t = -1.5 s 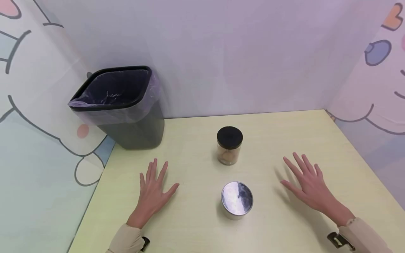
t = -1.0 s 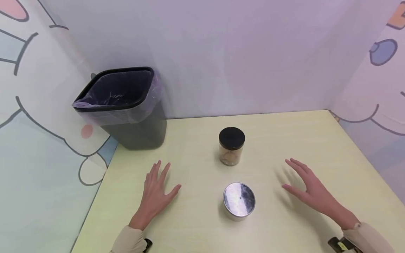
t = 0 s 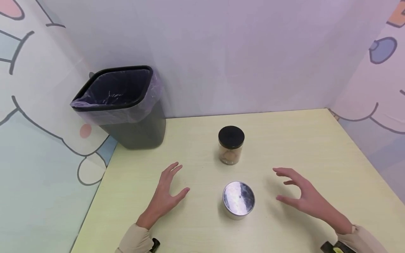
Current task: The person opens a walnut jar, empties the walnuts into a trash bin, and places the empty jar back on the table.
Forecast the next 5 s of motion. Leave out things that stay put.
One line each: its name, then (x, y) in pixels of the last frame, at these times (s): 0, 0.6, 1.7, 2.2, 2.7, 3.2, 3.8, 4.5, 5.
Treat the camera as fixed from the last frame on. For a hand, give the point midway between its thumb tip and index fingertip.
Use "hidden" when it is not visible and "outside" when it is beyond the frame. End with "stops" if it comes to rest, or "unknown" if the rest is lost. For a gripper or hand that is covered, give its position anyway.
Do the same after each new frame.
left hand: (184, 180) (193, 181) (208, 186) (214, 188) (219, 190) (225, 192) (231, 195) (238, 201) (243, 202)
right hand: (278, 185) (273, 190) (259, 196) (253, 200) (246, 203) (239, 205) (239, 205) (240, 201) (238, 200)

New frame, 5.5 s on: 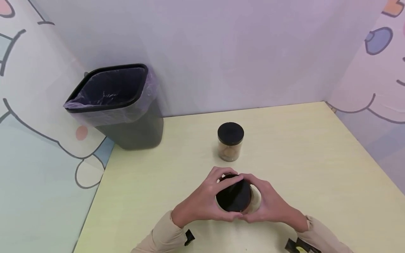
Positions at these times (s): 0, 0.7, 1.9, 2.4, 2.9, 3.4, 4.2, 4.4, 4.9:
clear plastic walnut jar: (238, 199) (237, 196) (244, 195) (245, 196) (245, 195) (245, 196) (246, 195) stops
left hand: (242, 199) (240, 196) (239, 202) (240, 203) (241, 201) (241, 198) (236, 202) (234, 205) (236, 207)

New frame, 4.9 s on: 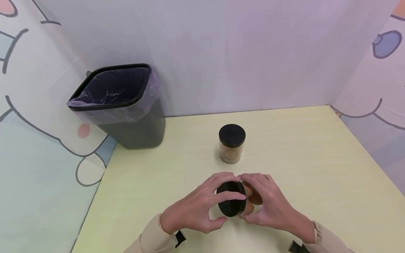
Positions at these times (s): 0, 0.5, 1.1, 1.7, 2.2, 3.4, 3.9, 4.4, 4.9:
left hand: (235, 211) (237, 207) (237, 199) (235, 207) (235, 210) (238, 204) (236, 209) (235, 210) (237, 205)

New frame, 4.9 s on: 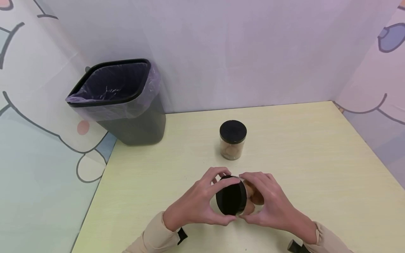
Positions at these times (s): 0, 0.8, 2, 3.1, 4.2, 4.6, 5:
glossy black round jar lid: (231, 195) (230, 196) (229, 197) (213, 195) (198, 194) (194, 194) (190, 193)
left hand: (238, 203) (235, 208) (235, 207) (221, 202) (208, 200) (203, 199) (197, 196)

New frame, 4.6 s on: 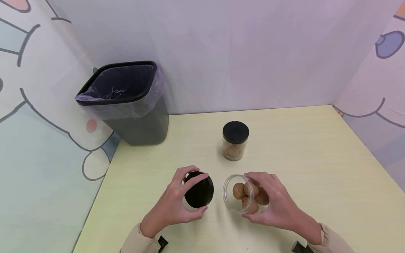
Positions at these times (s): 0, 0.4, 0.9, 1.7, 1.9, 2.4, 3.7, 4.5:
glossy black round jar lid: (199, 190) (193, 190) (189, 189) (184, 189) (182, 189) (178, 189) (174, 191) (171, 191)
left hand: (206, 195) (201, 193) (197, 191) (191, 191) (189, 190) (184, 191) (180, 193) (178, 196)

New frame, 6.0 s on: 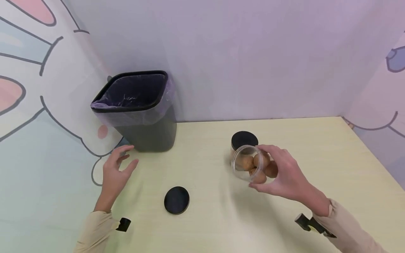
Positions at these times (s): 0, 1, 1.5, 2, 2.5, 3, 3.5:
clear plastic walnut jar: (253, 164) (246, 147) (245, 141) (245, 131) (237, 122) (228, 114) (220, 107)
left hand: (131, 156) (104, 135) (97, 129) (89, 119) (85, 111) (92, 106) (97, 108)
right hand: (256, 168) (248, 151) (246, 144) (247, 136) (240, 126) (229, 118) (220, 111)

